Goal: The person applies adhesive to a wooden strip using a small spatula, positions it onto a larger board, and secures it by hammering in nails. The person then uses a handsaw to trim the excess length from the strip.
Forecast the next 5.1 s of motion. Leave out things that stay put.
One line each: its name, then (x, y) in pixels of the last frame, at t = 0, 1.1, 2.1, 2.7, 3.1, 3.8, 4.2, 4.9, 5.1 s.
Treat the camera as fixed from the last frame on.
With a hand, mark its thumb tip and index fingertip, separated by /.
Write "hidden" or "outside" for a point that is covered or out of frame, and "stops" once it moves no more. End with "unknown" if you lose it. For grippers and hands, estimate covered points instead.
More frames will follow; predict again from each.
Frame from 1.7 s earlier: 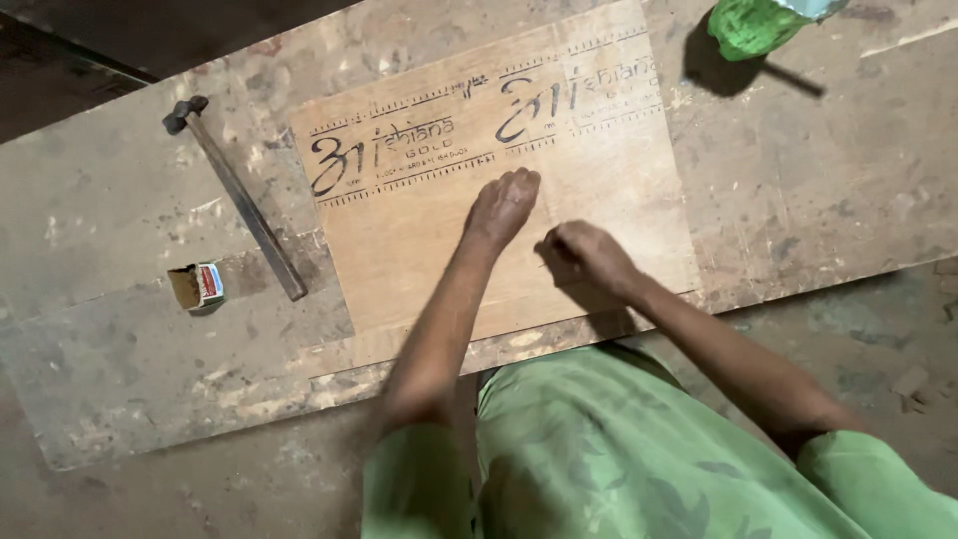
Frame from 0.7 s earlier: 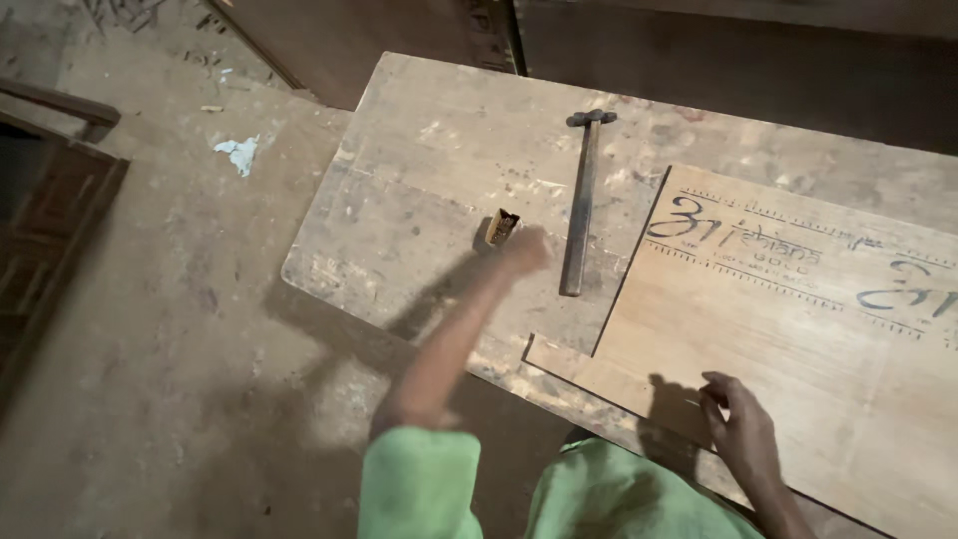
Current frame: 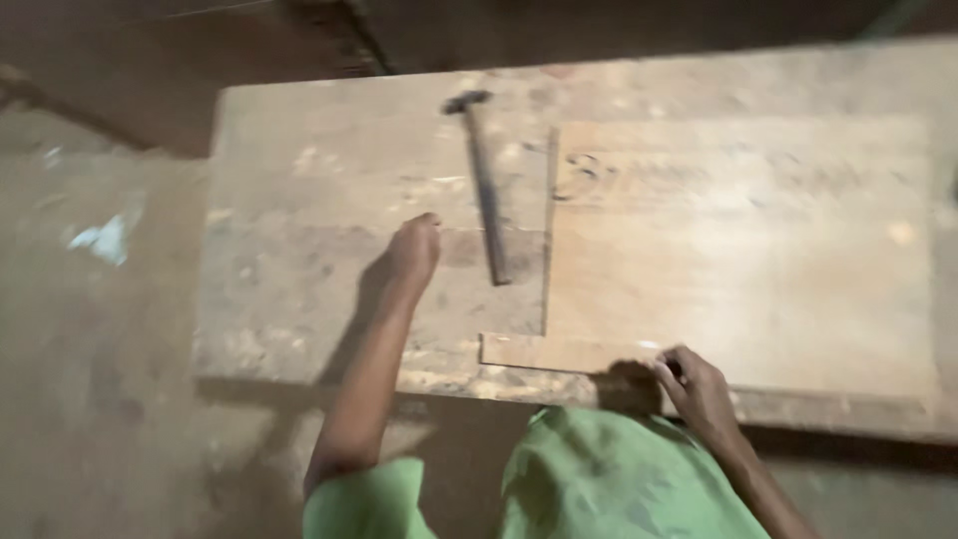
plywood board with attached strip: (737, 255) (917, 291) outside outside outside outside outside outside outside
left hand: (437, 224)/(440, 222) (736, 516)/(841, 402) (922, 459)/(885, 433) outside outside outside outside outside outside
right hand: (656, 366)/(663, 362) (825, 470)/(903, 419) unknown

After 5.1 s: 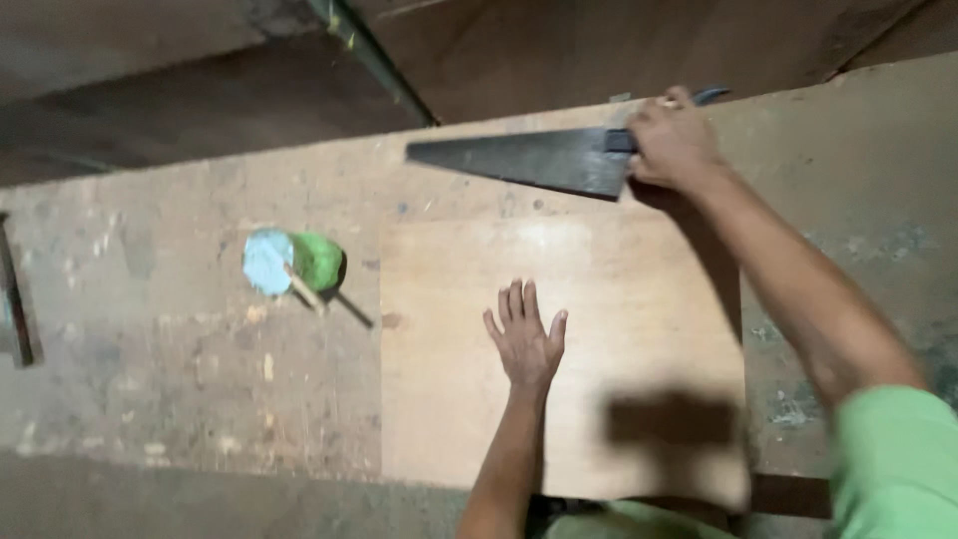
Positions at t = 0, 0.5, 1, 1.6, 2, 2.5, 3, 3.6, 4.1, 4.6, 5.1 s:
handsaw with black handle: (557, 157) (898, 436) (718, 424) (696, 463) (687, 404) (691, 422) (688, 485) (688, 464) (693, 526) outside outside
left hand: (563, 312)/(527, 283) (567, 316)/(539, 286) (751, 510)/(735, 466) (775, 531)/(756, 484) (774, 537)/(755, 490) (778, 530)/(757, 481) (780, 526)/(757, 478) (777, 524)/(754, 474) (786, 519)/(764, 469) (788, 510)/(764, 460) (784, 521)/(763, 473)
right hand: (642, 155)/(641, 135) outside outside outside outside outside outside outside outside outside outside

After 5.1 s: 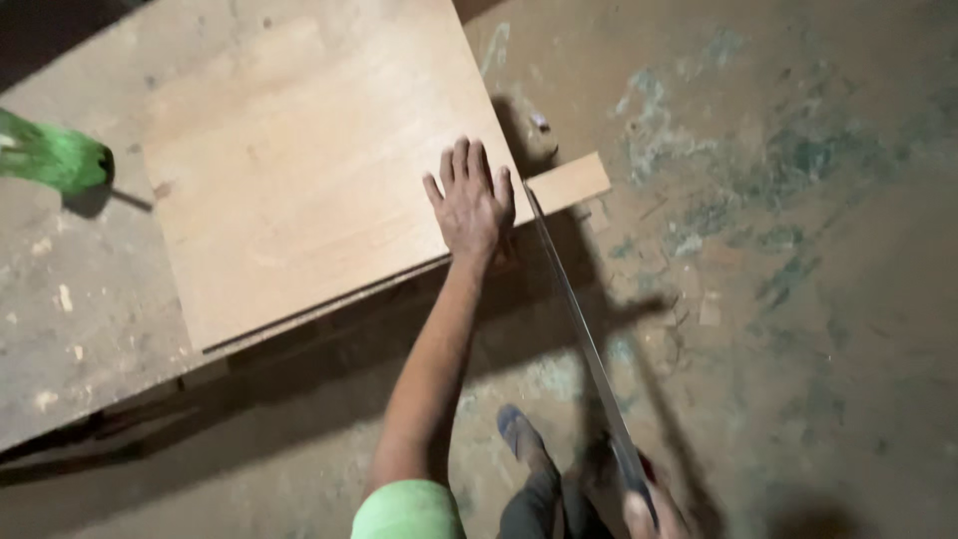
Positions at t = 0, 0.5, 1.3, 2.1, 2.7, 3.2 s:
plywood board with attached strip: (337, 156) (337, 156) (337, 156) (337, 156) (337, 156) (319, 119)
handsaw with black handle: (591, 356) (611, 359) (534, 193) (586, 358) (586, 162) (541, 90)
left hand: (505, 177)/(475, 148) (505, 180)/(476, 152) (507, 178)/(477, 149) (513, 186)/(485, 156) (552, 197)/(531, 144) (550, 141)/(536, 104)
right hand: (627, 447)/(626, 428) (626, 423)/(626, 392) (562, 263)/(566, 240) (629, 439)/(628, 417) (636, 296)/(631, 292) (553, 135)/(556, 112)

